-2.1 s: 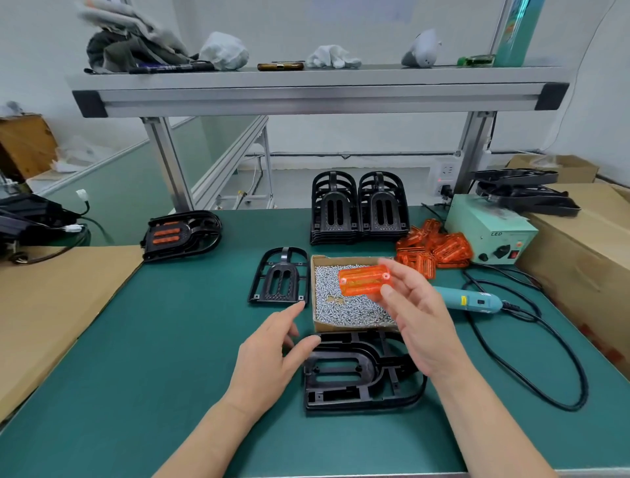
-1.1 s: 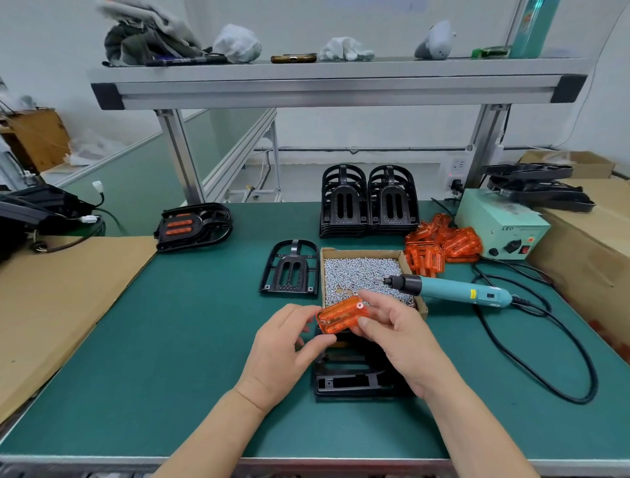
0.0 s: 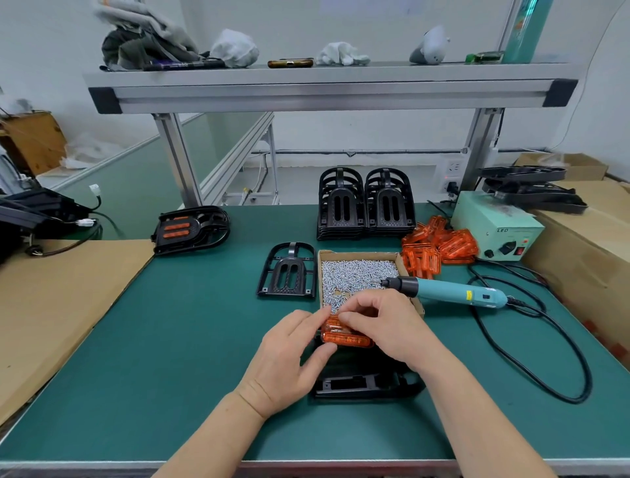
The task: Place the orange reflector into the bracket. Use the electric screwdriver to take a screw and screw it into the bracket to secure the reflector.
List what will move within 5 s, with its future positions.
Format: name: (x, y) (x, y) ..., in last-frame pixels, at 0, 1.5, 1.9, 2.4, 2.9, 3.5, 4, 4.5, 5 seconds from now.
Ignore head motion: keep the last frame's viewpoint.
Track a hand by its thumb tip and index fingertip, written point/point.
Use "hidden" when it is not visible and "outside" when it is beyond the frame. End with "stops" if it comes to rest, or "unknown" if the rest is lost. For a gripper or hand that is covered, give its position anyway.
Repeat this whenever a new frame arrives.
orange reflector: (345, 332) (344, 355) (344, 361) (350, 360) stops
teal electric screwdriver: (447, 292) (447, 292) (447, 292) (447, 292) (453, 293) (462, 282) (464, 289) (462, 280) (451, 300)
small silver screw: hidden hidden hidden hidden hidden hidden hidden (365, 315) (356, 327)
left hand: (334, 339)/(330, 305) (317, 329)/(313, 334) (330, 348)/(319, 336) (326, 336)/(332, 329) (358, 355)/(360, 360) (352, 295)/(357, 287) (353, 286)/(345, 297) (357, 315)/(364, 308) (356, 337)/(358, 327)
right hand: (338, 315)/(335, 318) (358, 350)/(358, 349) (353, 350)/(356, 350) (462, 300)/(461, 302) (450, 277)/(445, 284) (445, 270)/(446, 267) (472, 260)/(448, 272) (453, 251)/(450, 261) (437, 266)/(438, 274)

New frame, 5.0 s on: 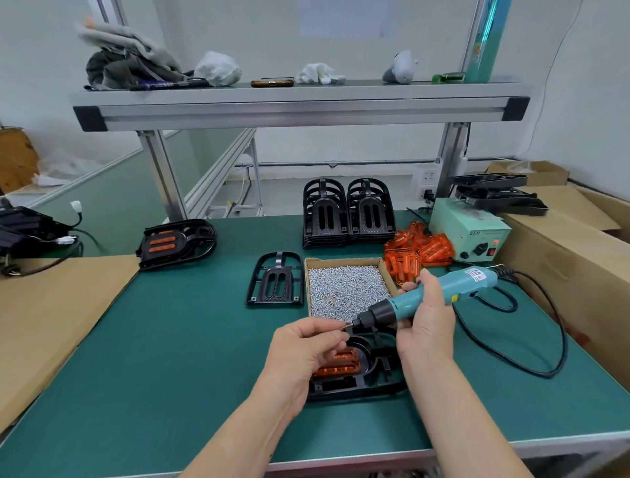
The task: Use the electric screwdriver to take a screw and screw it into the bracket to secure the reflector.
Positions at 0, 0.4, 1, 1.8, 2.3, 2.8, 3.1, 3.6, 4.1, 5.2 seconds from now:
black plastic bracket: (359, 365) (359, 365) (359, 365) (359, 365) (359, 365) (359, 365) (359, 365) (359, 365) (375, 364) (369, 367)
teal electric screwdriver: (427, 297) (432, 302) (434, 299) (445, 279) (427, 273) (379, 260) (379, 263) (441, 253) (449, 298) (454, 299)
small silver screw: (344, 329) (345, 336) (347, 332) (362, 352) hidden hidden hidden hidden hidden hidden
left hand: (344, 340)/(345, 329) (345, 344)/(345, 335) (347, 339)/(349, 327) (340, 363)/(345, 361) (339, 361)/(346, 365) (339, 361)/(346, 364) (340, 362)/(345, 366) (339, 363)/(345, 370) (358, 352)/(363, 351) (338, 303)/(346, 304)
right hand: (416, 269)/(418, 276) (420, 275)/(422, 284) (424, 269)/(425, 278) (420, 262)/(425, 273) (395, 263)/(401, 270) (352, 262)/(360, 268) (350, 267)/(362, 277) (415, 239)/(421, 243) (462, 270)/(441, 281) (452, 271)/(443, 282)

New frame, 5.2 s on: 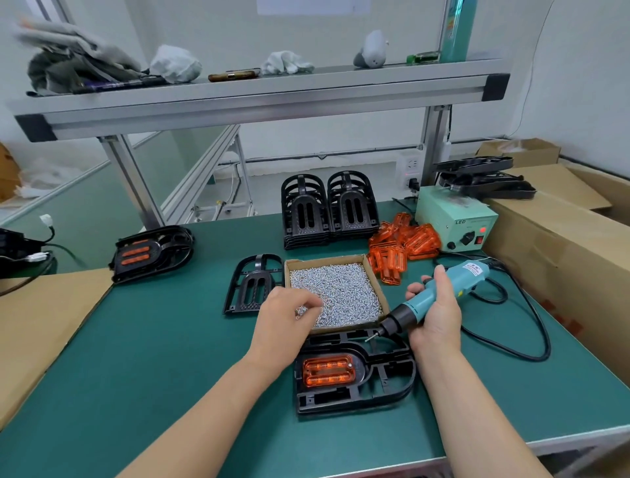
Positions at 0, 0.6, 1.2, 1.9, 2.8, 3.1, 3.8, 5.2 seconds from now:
teal electric screwdriver: (434, 297) (420, 283) (384, 298) (383, 299) (380, 300) (378, 300) (379, 298) (382, 272)
small silver screw: hidden (296, 344) (294, 347) (294, 344) (289, 343) (288, 342) (292, 345) (304, 363)
left hand: (316, 308)/(324, 308) (290, 349)/(297, 343) (288, 347)/(294, 344) (287, 349)/(293, 349) (286, 346)/(288, 340) (286, 348)/(287, 340) (286, 352)/(291, 319) (321, 411)/(291, 318)
right hand: (434, 264)/(426, 277) (412, 252)/(410, 263) (379, 267)/(380, 279) (381, 269)/(379, 281) (377, 269)/(375, 283) (375, 272)/(371, 285) (371, 271)/(371, 283) (357, 253)/(368, 263)

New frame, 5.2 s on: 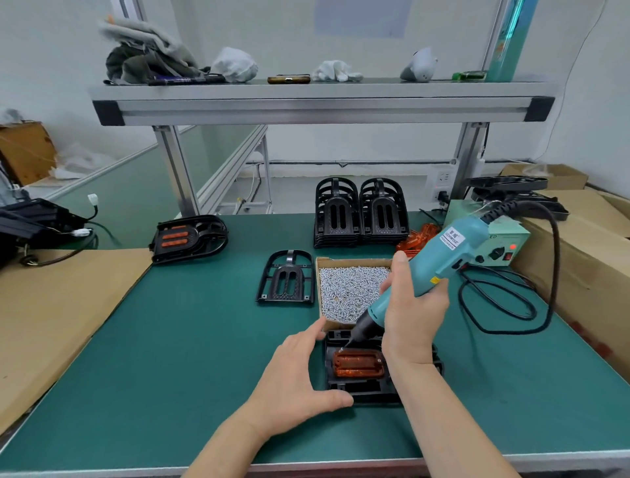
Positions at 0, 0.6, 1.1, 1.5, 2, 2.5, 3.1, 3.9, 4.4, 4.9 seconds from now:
orange reflector: (358, 363) (358, 363) (358, 363) (358, 363) (358, 363) (358, 363) (371, 361) (351, 319) (347, 311) (357, 323)
black plastic bracket: (381, 367) (381, 367) (381, 367) (381, 367) (381, 367) (383, 365) (386, 365) (369, 315) (367, 314) (375, 327)
teal electric screwdriver: (422, 273) (396, 272) (365, 257) (371, 262) (457, 279) (452, 296) stops
left hand: (351, 400)/(326, 310) (351, 398)/(327, 318) (350, 396)/(335, 352) (354, 399)/(339, 355) (353, 399)/(337, 354) (354, 399)/(340, 345) (386, 403)/(379, 372) (357, 290)/(358, 280) (348, 282)/(353, 281) (373, 350)/(369, 305)
right hand: (400, 254)/(408, 265) (366, 260)/(376, 268) (336, 263)/(345, 269) (338, 264)/(347, 269) (472, 254)/(454, 262) (453, 280)/(444, 284) stops

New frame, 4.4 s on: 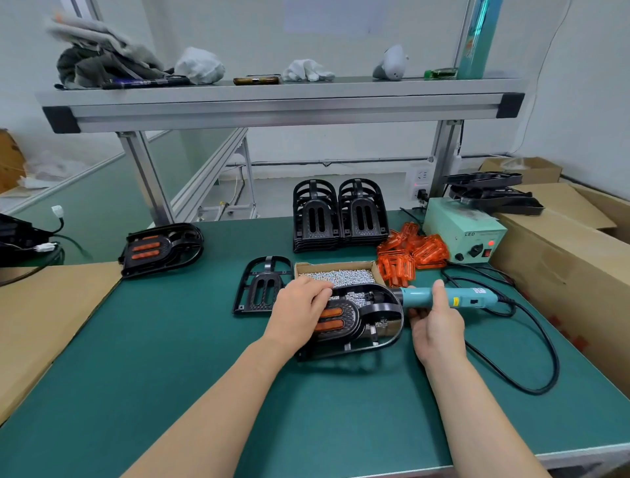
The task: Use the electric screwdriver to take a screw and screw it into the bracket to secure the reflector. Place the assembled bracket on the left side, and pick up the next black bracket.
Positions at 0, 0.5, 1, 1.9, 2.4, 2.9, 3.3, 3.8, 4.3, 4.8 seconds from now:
orange reflector: (328, 318) (337, 332) (319, 325) (170, 257) (156, 252) (149, 257) (153, 257) (144, 257) stops
black plastic bracket: (348, 321) (355, 337) (339, 328) (187, 252) (174, 248) (169, 255) (170, 257) (162, 255) stops
teal electric screwdriver: (435, 298) (437, 298) (430, 297) (371, 294) (346, 273) (340, 273) stops
black plastic bracket: (263, 286) (263, 286) (263, 286) (263, 286) (263, 286) (263, 286) (263, 286) (263, 286) (265, 284) (240, 299)
left hand: (328, 288)/(334, 286) (355, 359)/(350, 312) (310, 344)/(322, 302) (169, 276)/(162, 245) (155, 270)/(150, 241) (146, 273)/(145, 243) (143, 277)/(143, 244) (168, 281)/(162, 278) (265, 321)/(261, 305) (229, 330)/(230, 324)
right hand: (434, 282)/(426, 290) (437, 282)/(428, 288) (431, 283)/(421, 293) (363, 285)/(365, 288) (342, 268)/(343, 268) (328, 283)/(324, 281) (277, 310)/(271, 305) (264, 326)/(257, 320) (265, 323)/(262, 321) (293, 331)/(285, 328)

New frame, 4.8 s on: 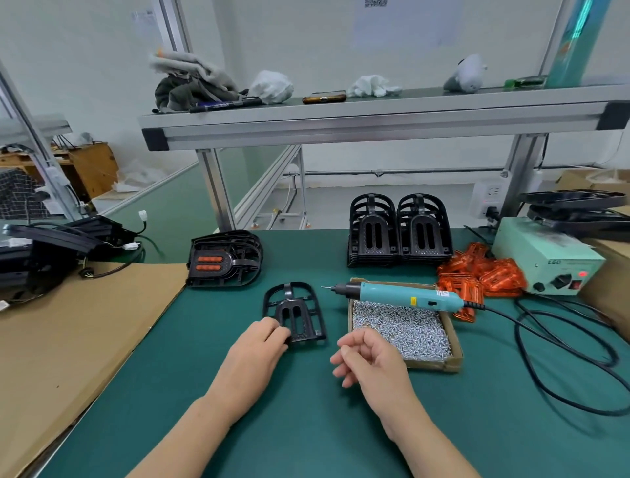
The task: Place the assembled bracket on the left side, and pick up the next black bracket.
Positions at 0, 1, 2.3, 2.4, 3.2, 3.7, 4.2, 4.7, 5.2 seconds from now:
black plastic bracket: (294, 312) (354, 363) (400, 416) stops
orange reflector: hidden hidden hidden hidden (474, 277) (477, 272) (418, 303) (376, 359) (376, 368)
left hand: (282, 343)/(283, 337) (296, 373)/(299, 390) (346, 379)/(331, 389) (347, 378)/(332, 389) (346, 375)/(331, 387) (343, 375)/(328, 389) (348, 378)/(337, 381) (361, 378)/(346, 328) (368, 380)/(359, 348)
right hand: (347, 354)/(340, 350) (400, 357)/(401, 338) (475, 272)/(480, 254) (471, 269)/(472, 243) (484, 285)/(468, 276) (492, 288)/(486, 269) (440, 327)/(429, 302) (397, 378)/(384, 355) (384, 388)/(384, 361)

